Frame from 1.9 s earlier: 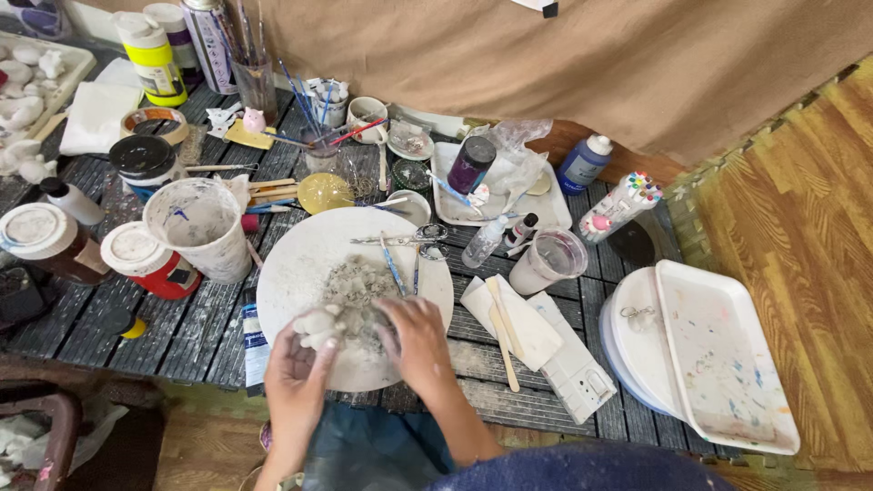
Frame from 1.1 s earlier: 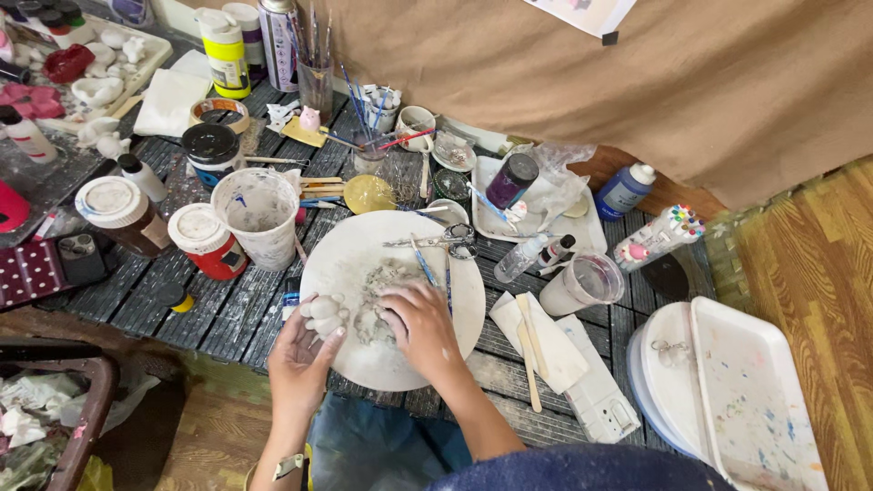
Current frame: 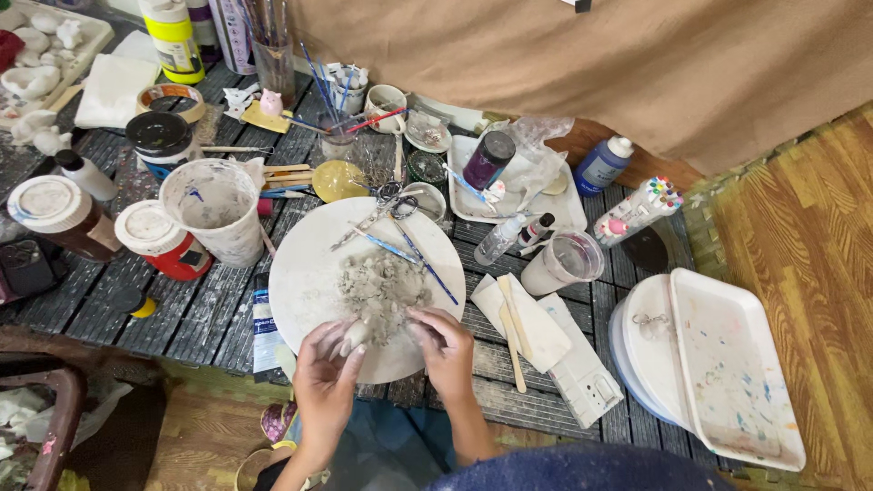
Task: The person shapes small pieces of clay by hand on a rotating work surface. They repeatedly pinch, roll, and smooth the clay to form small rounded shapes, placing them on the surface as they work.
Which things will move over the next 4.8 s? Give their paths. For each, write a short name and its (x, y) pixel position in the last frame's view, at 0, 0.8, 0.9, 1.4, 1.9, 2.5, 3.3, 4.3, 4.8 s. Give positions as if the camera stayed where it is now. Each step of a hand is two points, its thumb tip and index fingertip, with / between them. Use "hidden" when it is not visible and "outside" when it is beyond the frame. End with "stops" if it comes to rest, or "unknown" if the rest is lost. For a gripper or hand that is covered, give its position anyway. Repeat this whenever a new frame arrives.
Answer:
grey clay bear figurine: (352, 336) (337, 336) (337, 336) (337, 338) (335, 339) (327, 335) (372, 353) stops
left hand: (360, 350)/(337, 321) (346, 346)/(331, 324) (345, 346)/(328, 324) (343, 348)/(329, 322) (343, 348)/(328, 324) (339, 352)/(311, 317) (384, 378)/(368, 346) (367, 401)/(358, 342) (388, 396)/(369, 343)
right hand: (414, 328)/(413, 314) (409, 331)/(408, 312) (408, 328)/(411, 309) (345, 362)/(345, 323) (342, 371)/(337, 330) (379, 348)/(385, 304) (396, 367)/(392, 345) (394, 371)/(392, 345) (389, 375)/(389, 348)

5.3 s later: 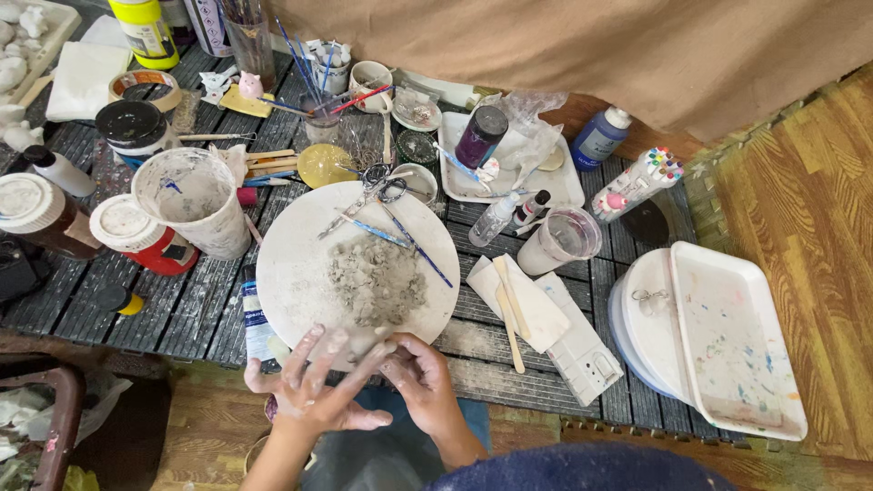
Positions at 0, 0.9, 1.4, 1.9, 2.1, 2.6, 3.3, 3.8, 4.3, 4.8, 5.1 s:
grey clay bear figurine: (368, 351) (383, 353) (386, 352) (381, 336) (378, 335) (378, 333) (376, 333) (372, 328) (346, 303) (329, 300) (323, 297)
left hand: (396, 420)/(380, 345) (379, 384)/(346, 339) (382, 433)/(350, 367) (372, 385)/(335, 328) (388, 373)/(352, 326) (373, 369)/(329, 331) (385, 376)/(363, 332) (366, 352)/(362, 331) (340, 323)/(333, 298) (325, 315)/(326, 300) (321, 309)/(323, 292)
right hand: (386, 364)/(383, 342) (411, 356)/(378, 347) (410, 351)/(384, 360) (400, 352)/(396, 318) (394, 347)/(393, 316) (396, 344)/(385, 319) (388, 351)/(391, 321) (385, 347)/(392, 308) (406, 317)/(414, 293) (383, 314)/(382, 300) (378, 306)/(380, 302)

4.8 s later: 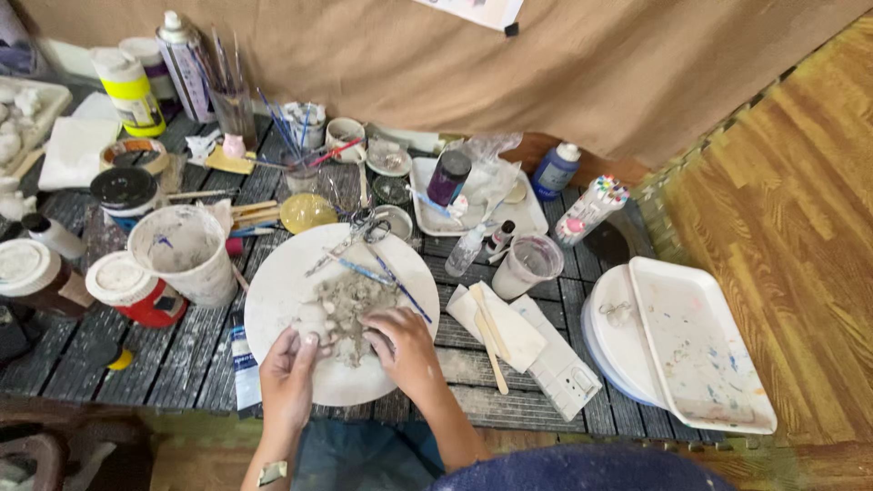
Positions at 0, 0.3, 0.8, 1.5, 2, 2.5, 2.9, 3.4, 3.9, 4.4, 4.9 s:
grey clay bear figurine: (312, 325) (307, 325) (306, 326) (302, 326) (290, 336) (288, 326) (282, 327) (281, 297) stops
round white turntable: (342, 314) (342, 314) (342, 314) (337, 310) (340, 299) (332, 309) (335, 296) stops
left hand: (310, 340)/(311, 326) (306, 335)/(308, 319) (305, 336)/(305, 319) (297, 342)/(298, 324) (288, 360)/(274, 337) (280, 339)/(265, 325) (278, 342)/(259, 320) (348, 371)/(340, 338) (363, 344)/(353, 317) (360, 336)/(351, 321) (338, 350)/(332, 339)
right hand: (365, 335)/(364, 321) (361, 327)/(362, 323) (362, 336)/(366, 332) (395, 336)/(393, 330) (380, 335)/(381, 325) (389, 304)/(392, 293) (390, 338)/(382, 327) (392, 346)/(395, 338) (404, 330)/(403, 324) (386, 308)/(379, 293) (365, 333)/(369, 314)

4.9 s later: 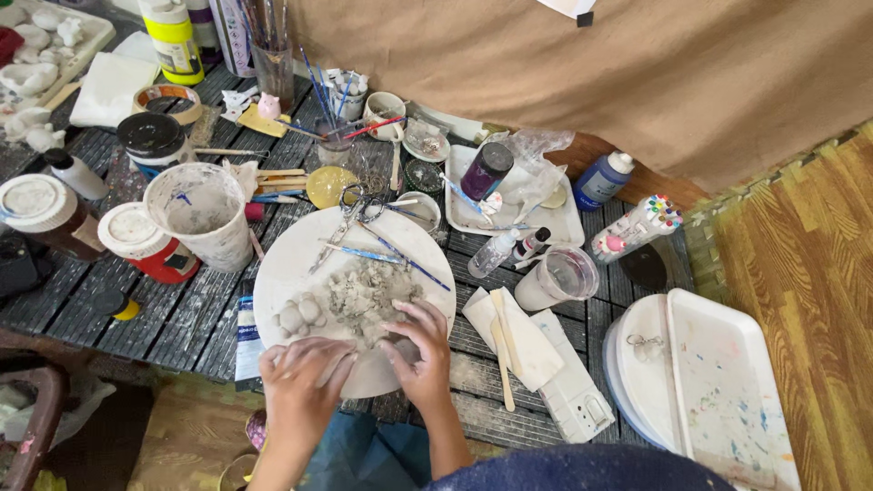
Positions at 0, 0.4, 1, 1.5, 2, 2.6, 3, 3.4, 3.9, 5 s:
left hand: (351, 362)/(346, 350) (344, 379)/(339, 368) (386, 430)/(361, 418) (315, 376)/(325, 368) (337, 380)/(341, 376) (340, 380)/(342, 373) (342, 381)/(340, 373) (357, 388)/(356, 378) (359, 397)/(360, 384) (352, 401)/(354, 387)
right hand: (381, 344)/(388, 325) (407, 359)/(413, 340) (371, 421)/(371, 407) (422, 379)/(413, 379) (418, 385)/(416, 374) (421, 381)/(421, 372) (413, 388)/(415, 378) (412, 392)/(422, 384) (417, 386)/(413, 376) (384, 380)/(383, 367)

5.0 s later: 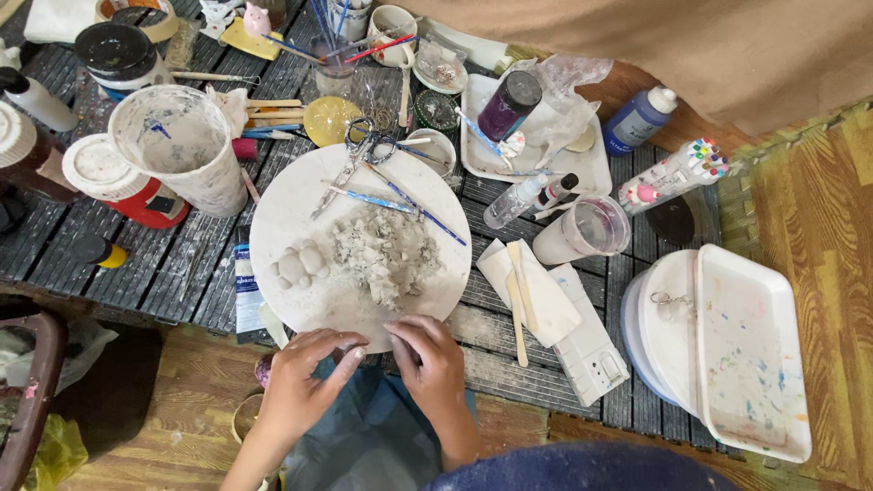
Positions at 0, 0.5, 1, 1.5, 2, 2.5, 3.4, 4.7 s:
small piece of grey clay: hidden hidden hidden hidden (400, 290) (415, 325) (428, 332) (440, 328)
left hand: (359, 357)/(361, 342) (362, 355)/(362, 339) (381, 342)/(376, 329) (366, 317)/(361, 292) (382, 306)/(375, 284) (400, 342)/(412, 321) (376, 294)/(369, 284) (385, 339)/(386, 327)
right hand: (392, 335)/(391, 322) (400, 336)/(395, 320) (400, 339)/(397, 321) (406, 303)/(411, 284) (407, 290)/(410, 283) (423, 327)/(423, 319) (427, 339)/(428, 327) (449, 321)/(439, 322)

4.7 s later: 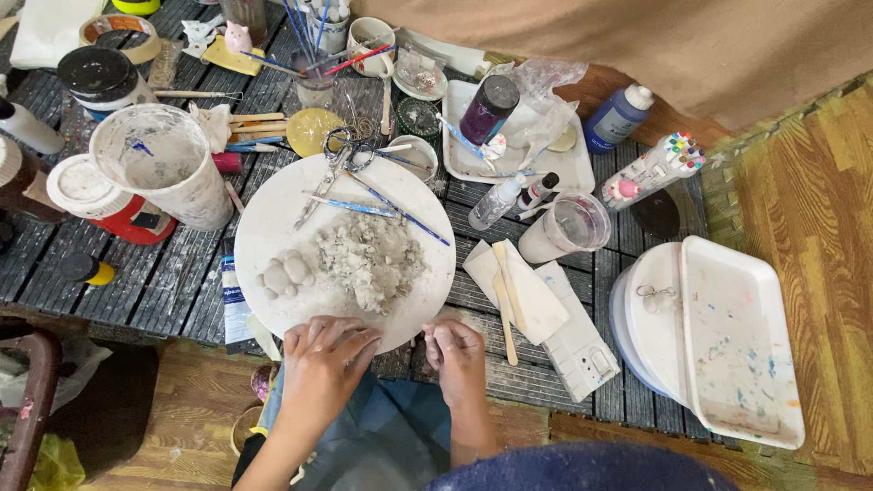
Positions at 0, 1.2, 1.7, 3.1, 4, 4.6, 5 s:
small piece of grey clay: (428, 334) (430, 349) (434, 340) (388, 362) stops
left hand: (372, 348)/(372, 335) (365, 361)/(365, 345) (366, 364)/(364, 348) (379, 372)/(375, 349) (380, 373)/(378, 357) stops
right hand: (437, 327)/(427, 329) (427, 343)/(435, 336) (439, 332)/(432, 334) (398, 365)/(409, 352) stops

